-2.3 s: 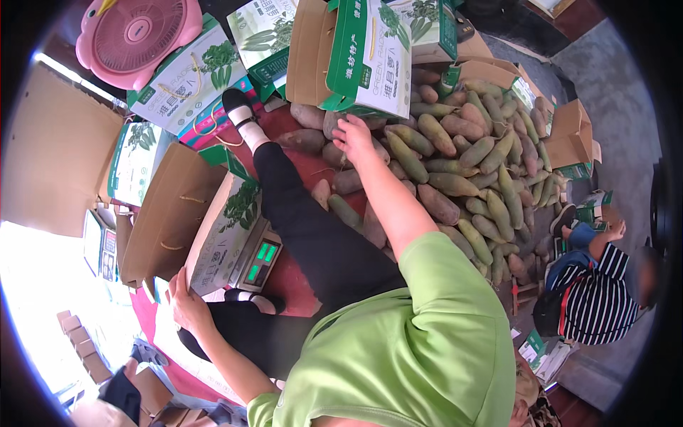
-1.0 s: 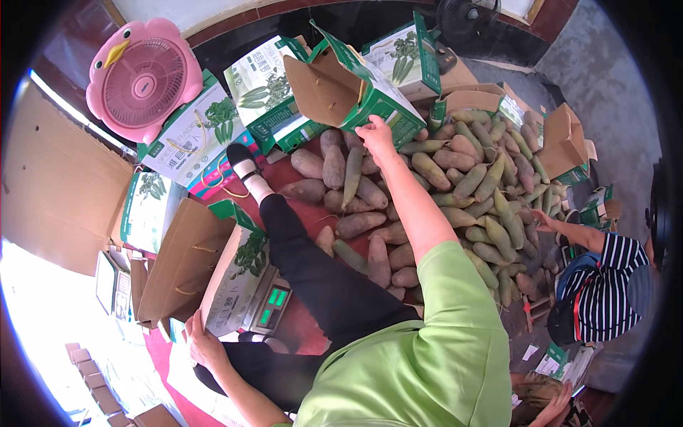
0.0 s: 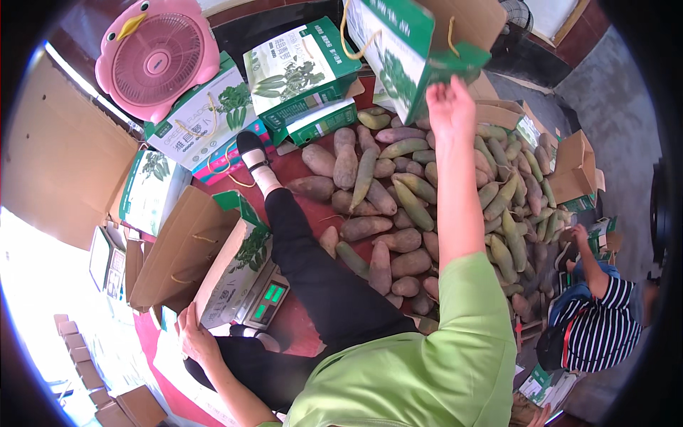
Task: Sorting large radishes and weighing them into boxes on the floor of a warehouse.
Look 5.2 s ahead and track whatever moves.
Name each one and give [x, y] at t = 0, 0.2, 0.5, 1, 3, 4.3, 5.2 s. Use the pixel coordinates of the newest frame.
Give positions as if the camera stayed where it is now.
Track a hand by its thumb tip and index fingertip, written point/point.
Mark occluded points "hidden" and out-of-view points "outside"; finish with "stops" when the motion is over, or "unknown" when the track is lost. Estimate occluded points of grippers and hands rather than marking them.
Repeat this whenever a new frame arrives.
open green and white carton: [418, 48] [392, 39] [377, 68] stops
right hand: [454, 77]/[456, 79] [419, 46]/[420, 46] [386, 138]/[387, 133] [402, 256]/[401, 250] [188, 241]/[184, 209] [407, 293]/[409, 290] [407, 213]/[412, 198]

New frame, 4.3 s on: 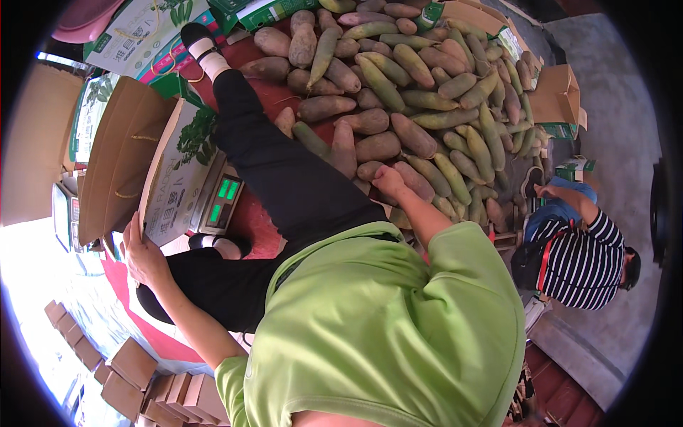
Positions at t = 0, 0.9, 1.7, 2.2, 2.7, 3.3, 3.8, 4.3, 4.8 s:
yellowish green radish: [382, 85] [382, 85] [382, 85] [381, 74] [131, 72] hidden hidden hidden hidden
right hand: [374, 182]/[377, 179] [372, 93]/[378, 79] [362, 89]/[359, 80] [376, 80]/[387, 61] [163, 69]/[161, 24] [182, 122]/[177, 111] [337, 121]/[337, 114] [444, 94]/[443, 102] [448, 86]/[445, 95]

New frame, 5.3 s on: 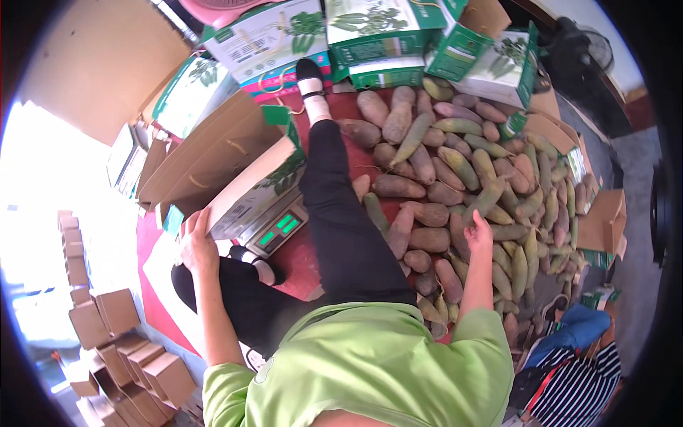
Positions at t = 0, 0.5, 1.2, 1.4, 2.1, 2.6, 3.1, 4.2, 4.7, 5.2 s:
dark green radish: [483, 202] [309, 101] hidden hidden hidden hidden hidden hidden hidden hidden
long tapered green radish: [534, 208] [534, 208] [534, 208] [534, 208] [534, 208] [534, 208] [531, 201] [467, 155] [268, 93] hidden
left hand: [203, 233]/[206, 210] [208, 230]/[209, 209] [196, 232]/[190, 216] [147, 302]/[137, 273] [168, 287]/[158, 253] [184, 273]/[174, 238] [186, 269]/[175, 235] [129, 279]/[116, 253] [106, 301]/[92, 279] [102, 295]/[89, 274]
right hand: [477, 210]/[476, 210] [354, 140]/[354, 96] [381, 166]/[384, 153] [429, 212]/[432, 202] [471, 225]/[474, 221] [522, 209]/[517, 216] [519, 206]/[515, 211] [457, 186]/[455, 179] [311, 125]/[306, 103] [256, 151]/[255, 136]

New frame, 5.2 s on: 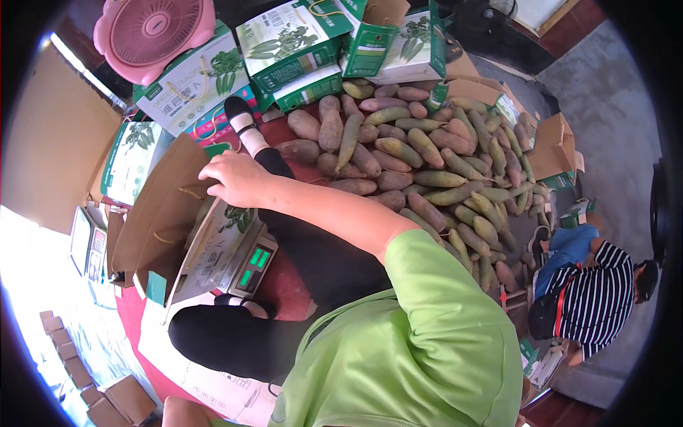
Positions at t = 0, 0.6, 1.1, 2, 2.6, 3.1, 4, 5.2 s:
thick green radish: [419, 223] [419, 223] [419, 223] [417, 223] [400, 231] [315, 168] hidden hidden
left hand: [112, 377]/[92, 359] [107, 360]/[87, 341] [171, 264]/[156, 246] [178, 282]/[175, 269] [183, 292]/[180, 268] [192, 284]/[185, 267] [184, 284]/[181, 265] [177, 281]/[174, 264]
right hand: [213, 192]/[208, 179] [336, 189]/[335, 182] [362, 222]/[361, 217] [413, 231]/[420, 215] [406, 243]/[408, 224] [340, 177]/[337, 150] [267, 180]/[263, 168] [434, 238]/[436, 234]

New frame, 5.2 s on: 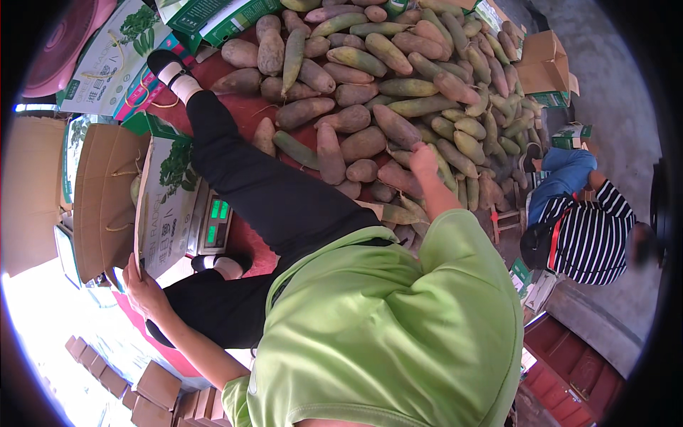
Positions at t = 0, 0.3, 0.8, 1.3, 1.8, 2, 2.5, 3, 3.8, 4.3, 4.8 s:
green radish with thin root: [457, 158] [457, 158] [457, 158] [431, 142] [361, 38] [174, 14] [138, 211] [141, 194] stops
right hand: [410, 154]/[412, 150] [421, 144]/[423, 141] [428, 147]/[428, 139] [439, 129]/[437, 123] [393, 31]/[386, 23] outside [94, 198]/[93, 198] [335, 106]/[331, 102] [410, 131]/[408, 132] [457, 121]/[446, 128] [457, 126]/[462, 134]

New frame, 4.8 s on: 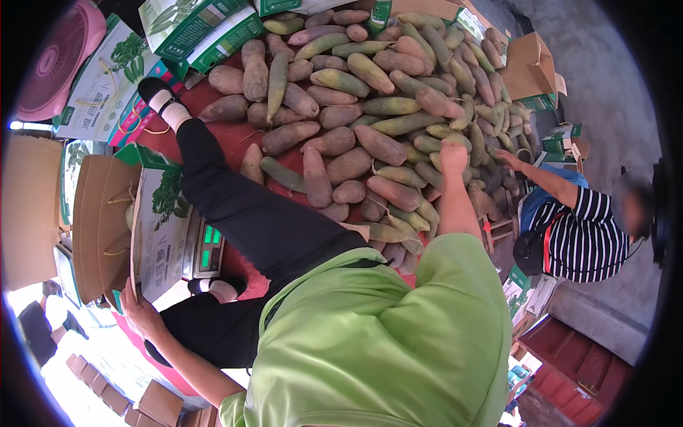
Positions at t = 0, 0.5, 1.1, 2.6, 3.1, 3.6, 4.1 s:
short green radish: [457, 142] [403, 109] [67, 173] [132, 234] stops
right hand: [442, 141]/[448, 147] [436, 90]/[434, 93] [53, 113]/[67, 118] [377, 166]/[380, 166] [373, 165]/[376, 165] [347, 165]/[348, 162] [298, 166]/[298, 163]

